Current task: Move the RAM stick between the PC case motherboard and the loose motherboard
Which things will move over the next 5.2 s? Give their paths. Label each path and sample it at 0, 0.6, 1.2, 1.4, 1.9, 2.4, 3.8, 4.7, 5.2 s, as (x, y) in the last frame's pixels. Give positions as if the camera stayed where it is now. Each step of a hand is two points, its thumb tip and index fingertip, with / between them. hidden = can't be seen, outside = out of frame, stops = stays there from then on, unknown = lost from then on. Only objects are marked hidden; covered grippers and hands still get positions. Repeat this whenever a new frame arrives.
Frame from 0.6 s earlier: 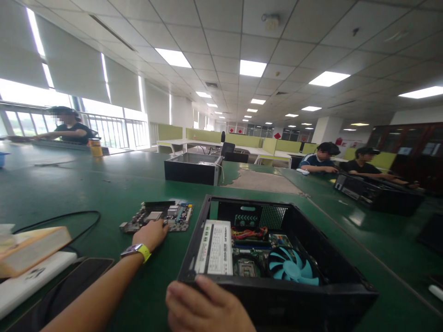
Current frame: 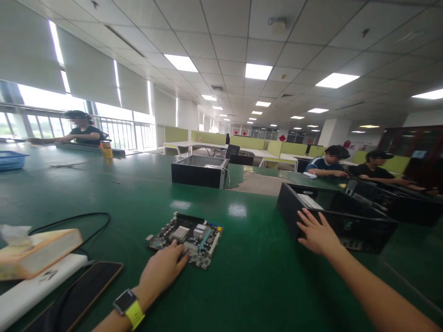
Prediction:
small black motherboard: (188, 239) (268, 329) outside stops
left hand: (187, 255)/(185, 255) outside (235, 283)/(241, 276) (233, 289)/(241, 267) (234, 294)/(241, 266) (235, 291)/(240, 263) (233, 295)/(239, 264) stops
right hand: (301, 238)/(298, 223) (281, 284)/(280, 267) (287, 297)/(284, 279) (285, 298)/(284, 277) (283, 297)/(283, 277) (284, 298)/(286, 277) (283, 302)/(284, 279) (282, 304)/(284, 278) (280, 306)/(284, 275)

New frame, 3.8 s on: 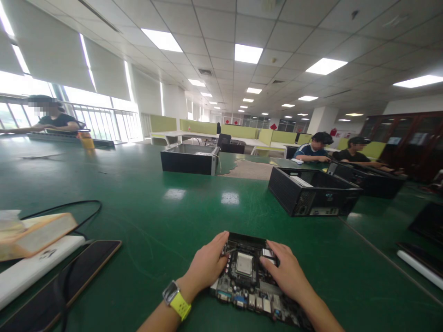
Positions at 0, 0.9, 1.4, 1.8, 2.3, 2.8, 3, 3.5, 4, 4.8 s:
small black motherboard: (250, 276) (250, 276) (250, 276) (250, 275) (255, 278) (249, 267) (225, 236) (161, 203) (158, 203) (156, 205)
left hand: (224, 256)/(228, 234) (224, 256)/(230, 233) (224, 257)/(231, 233) (224, 258)/(231, 234) (245, 272)/(253, 258) (276, 316)/(269, 294) (241, 259)/(238, 254) (168, 213)/(167, 208) (172, 218)/(173, 211) (244, 283)/(237, 283)
right hand: (265, 258)/(267, 243) (264, 259)/(267, 242) (263, 261)/(267, 239) (263, 260)/(268, 240) (266, 253)/(271, 237) (272, 245)/(273, 235) (272, 245)/(273, 234) (268, 248)/(271, 236) (261, 253)/(264, 239) (247, 273)/(254, 280)

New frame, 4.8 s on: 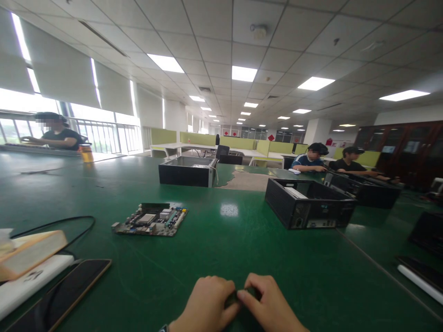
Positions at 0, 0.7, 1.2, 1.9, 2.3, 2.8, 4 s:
green RAM stick: (237, 294) (233, 279) (236, 279) (240, 288) (241, 290) (240, 285) (225, 259)
left hand: (237, 305)/(230, 306) (223, 277)/(210, 289) (225, 281)/(214, 284) (225, 288)/(223, 268) (234, 304)/(235, 286) (228, 286)/(226, 286) (215, 268)/(217, 270)
right hand: (240, 293)/(248, 302) (249, 279)/(256, 297) (252, 276)/(265, 296) (256, 279)/(269, 301) (255, 280)/(267, 304) (257, 269)/(268, 291) (289, 200)/(298, 197)

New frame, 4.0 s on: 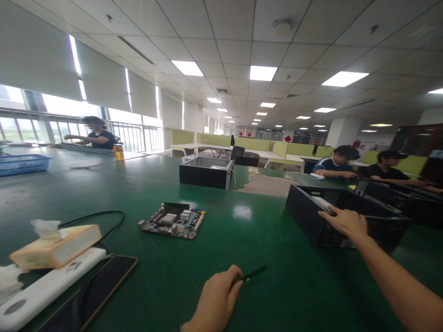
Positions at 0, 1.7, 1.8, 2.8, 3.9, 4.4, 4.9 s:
black open PC case with blue fan: (344, 218) (281, 288) (281, 288) (281, 288) (281, 288) (296, 275) (341, 220)
green RAM stick: (251, 274) hidden hidden (273, 253) (193, 184) (205, 213) (217, 236)
left hand: (241, 283)/(243, 285) (257, 272)/(259, 264) (259, 277)/(258, 267) (262, 267)/(260, 258) (200, 199)/(197, 192) (211, 231)/(209, 222) (217, 264)/(217, 248)

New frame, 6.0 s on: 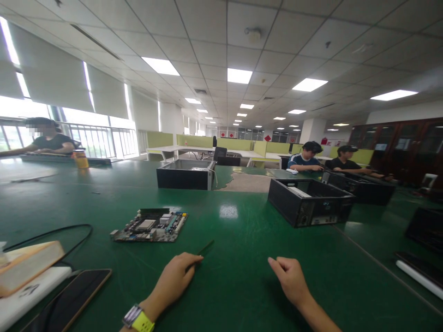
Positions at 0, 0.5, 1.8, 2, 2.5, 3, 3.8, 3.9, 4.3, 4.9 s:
green RAM stick: (204, 249) (205, 243) (219, 252) (216, 245) (211, 237) (223, 219) (230, 223) stops
left hand: (194, 265)/(204, 258) (195, 264)/(205, 255) (212, 268)/(206, 274) (213, 264)/(208, 266) (208, 257)/(204, 257) (225, 226)/(219, 234) (231, 234)/(227, 240) stops
right hand: (271, 259)/(284, 277) (268, 259)/(280, 276) (276, 248)/(285, 267) (277, 247)/(286, 267) (267, 241)/(277, 252) (261, 235)/(269, 243) stops

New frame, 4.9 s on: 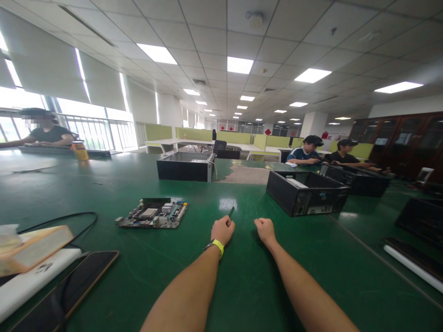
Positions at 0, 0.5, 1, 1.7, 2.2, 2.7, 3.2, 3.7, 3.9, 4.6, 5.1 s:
green RAM stick: (230, 213) (231, 213) (243, 223) (240, 251) (239, 255) (239, 250) (241, 250) (241, 251) stops
left hand: (231, 223)/(229, 229) (232, 224)/(230, 229) (240, 234)/(236, 241) (222, 257)/(225, 250) (223, 253)/(223, 260) (223, 247)/(223, 254) (224, 253)/(224, 250) stops

